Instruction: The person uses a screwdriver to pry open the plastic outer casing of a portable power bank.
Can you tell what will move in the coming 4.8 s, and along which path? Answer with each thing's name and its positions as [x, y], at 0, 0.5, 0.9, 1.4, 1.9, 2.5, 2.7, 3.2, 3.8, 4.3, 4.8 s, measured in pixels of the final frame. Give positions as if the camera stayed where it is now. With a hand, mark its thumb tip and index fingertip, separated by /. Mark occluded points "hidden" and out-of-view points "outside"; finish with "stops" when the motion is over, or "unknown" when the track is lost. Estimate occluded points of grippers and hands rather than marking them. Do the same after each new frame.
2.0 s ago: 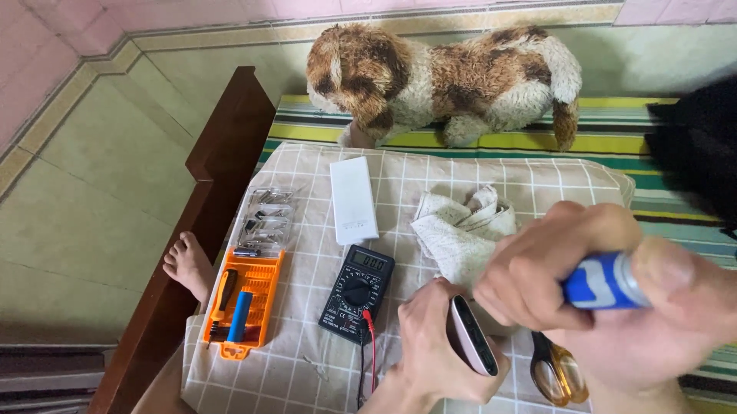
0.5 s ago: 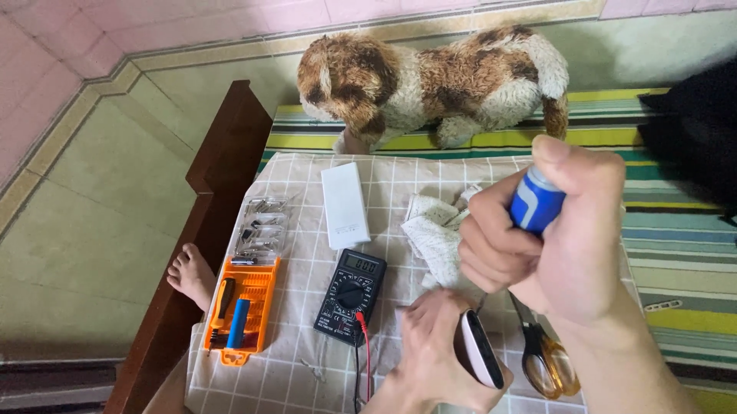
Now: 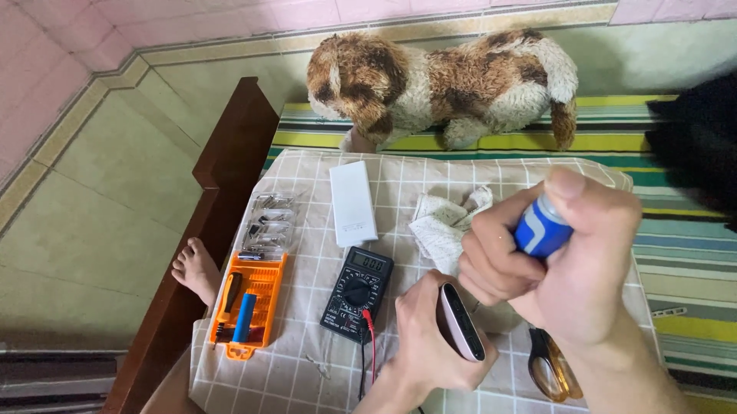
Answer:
blue-handled screwdriver: [537, 232] [529, 256] [462, 322] [496, 276] [535, 206] [459, 327] [478, 271] [515, 192] [628, 220] [527, 282] [501, 283]
pink power bank with black ends: [459, 323] [456, 319] [454, 315] [451, 311] [429, 323] [430, 335] [411, 322] [416, 331] [405, 308] [428, 326] [458, 328]
left hand: [483, 330]/[457, 304] [477, 323]/[455, 296] [495, 316]/[455, 298] [480, 312]/[448, 287] [456, 326]/[428, 292] [471, 328]/[431, 298] [442, 327]/[413, 298] [438, 338]/[416, 303] [429, 318]/[406, 285] [454, 329]/[429, 304] [490, 333]/[455, 304]
right hand: [563, 177]/[550, 263] [552, 221]/[538, 286] [454, 341]/[466, 363] [524, 250]/[510, 300] [578, 153]/[537, 231] [482, 323]/[475, 358] [506, 238]/[484, 300] [552, 143]/[520, 220] [637, 195]/[613, 269] [570, 249]/[525, 318] [506, 250]/[513, 324]

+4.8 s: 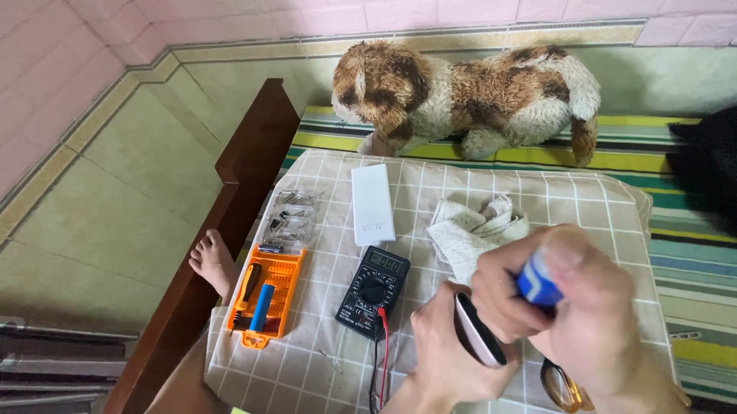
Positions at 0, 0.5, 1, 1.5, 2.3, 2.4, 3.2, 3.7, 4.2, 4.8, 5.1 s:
blue-handled screwdriver: [536, 282] [539, 274] [544, 275] [527, 306] [556, 262] [567, 225] [581, 255] [552, 193] [662, 231] outside [717, 292]
pink power bank with black ends: [477, 331] [479, 341] [484, 343] [488, 351] [466, 354] [466, 356] [478, 377] [477, 348] [450, 351] [443, 332] [443, 329]
left hand: [509, 338]/[475, 308] [504, 343]/[481, 313] [509, 345]/[484, 315] [520, 350]/[485, 316] [482, 352]/[459, 319] [483, 359]/[459, 316] [494, 374]/[468, 333] [499, 342]/[475, 320] [481, 335]/[439, 315] [503, 355]/[426, 332] [510, 356]/[426, 330]
right hand: [545, 248]/[544, 324] [550, 235]/[550, 312] [560, 236]/[558, 308] [548, 291]/[544, 354] [592, 216]/[562, 297] [598, 178]/[573, 260] [616, 214]/[591, 291] [576, 147]/[570, 220] [727, 175]/[669, 279] [724, 314]/[735, 347] outside/[695, 361]

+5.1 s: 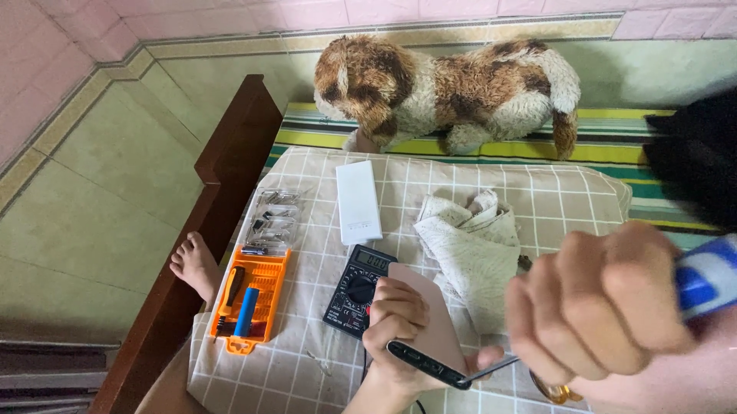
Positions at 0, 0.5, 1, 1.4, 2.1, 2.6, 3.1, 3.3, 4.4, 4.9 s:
blue-handled screwdriver: [698, 282] [651, 295] [536, 378] [521, 355] [620, 267] [601, 262] [556, 280] [544, 284] [550, 324] [564, 244]
pink power bank with black ends: [430, 327] [431, 324] [441, 350] [413, 338] [445, 347] [445, 359] [449, 374] [452, 372] [476, 370] [458, 368]
left hand: [497, 351]/[413, 328] [492, 348]/[409, 336] [488, 369]/[444, 325] [464, 342]/[412, 317] [465, 356]/[467, 303] [478, 369]/[454, 325] [477, 392]/[452, 342] [481, 392]/[453, 335] [499, 377]/[473, 348] [486, 390]/[455, 340]
right hand: [735, 278]/[677, 351] [710, 252]/[638, 362] [550, 374]/outside [571, 347]/[517, 403] [673, 267]/[587, 319] [677, 252]/[574, 304] [643, 257]/[536, 320] [637, 265]/[530, 328] [575, 302]/[540, 357] [600, 212]/[565, 288]

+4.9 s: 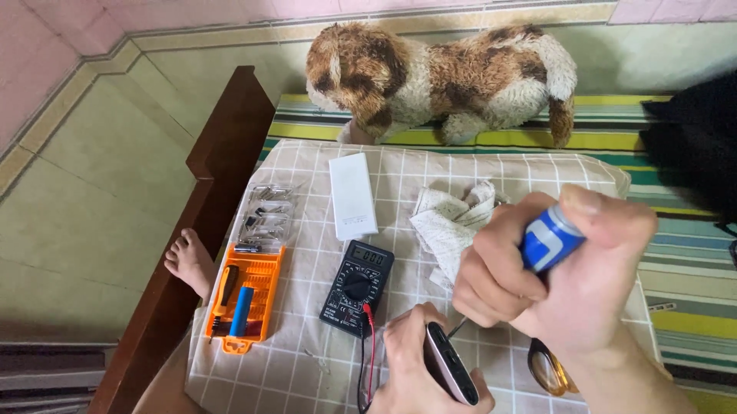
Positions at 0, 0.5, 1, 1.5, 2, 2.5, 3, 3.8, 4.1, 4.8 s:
blue-handled screwdriver: [546, 241] [510, 342] [489, 322] [525, 231] [512, 290] [519, 227] [510, 341] [494, 247] [492, 232] [497, 254]
pink power bank with black ends: [449, 365] [442, 358] [448, 357] [435, 357] [431, 358] [429, 365] [431, 360] [415, 373] [416, 372] [421, 372]
left hand: [477, 385]/[445, 337] [465, 354]/[436, 337] [476, 358]/[442, 332] [461, 367]/[430, 334] [462, 357]/[425, 337] [456, 365]/[420, 336] [460, 359]/[421, 336] [443, 374]/[407, 345] [443, 373]/[407, 345] [449, 372]/[415, 341]
right hand: [581, 207]/[549, 286] [530, 335]/[526, 380] [506, 317]/[496, 365] [561, 193]/[526, 269] [554, 275]/[508, 330] [559, 185]/[521, 267] [543, 314]/[513, 359] [533, 203]/[497, 287] [525, 188]/[496, 271] [529, 217]/[500, 299]

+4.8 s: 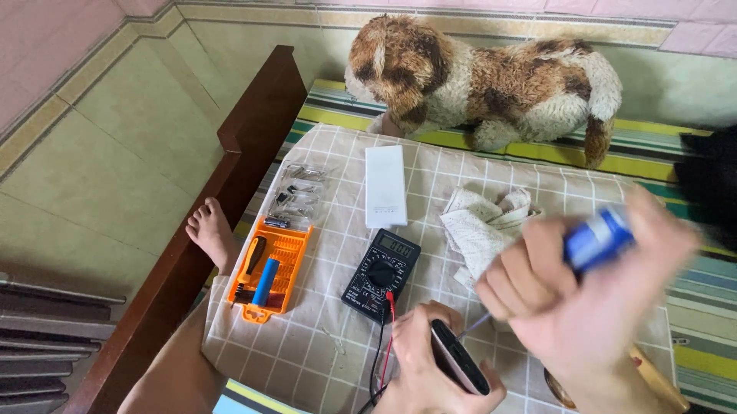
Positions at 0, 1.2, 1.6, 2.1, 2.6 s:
blue-handled screwdriver: [591, 244] [556, 206] [543, 198] [596, 202] [672, 267]
pink power bank with black ends: [458, 359] [455, 361] [459, 363] [460, 366] [472, 383]
left hand: [486, 364]/[456, 328] [485, 367]/[450, 332] [489, 368]/[453, 335] [486, 372]/[457, 337] [504, 368]/[465, 347]
right hand: [641, 209]/[580, 289] [594, 163]/[560, 240] [575, 155]/[551, 229] [631, 151]/[597, 235] [730, 236]/[646, 324]

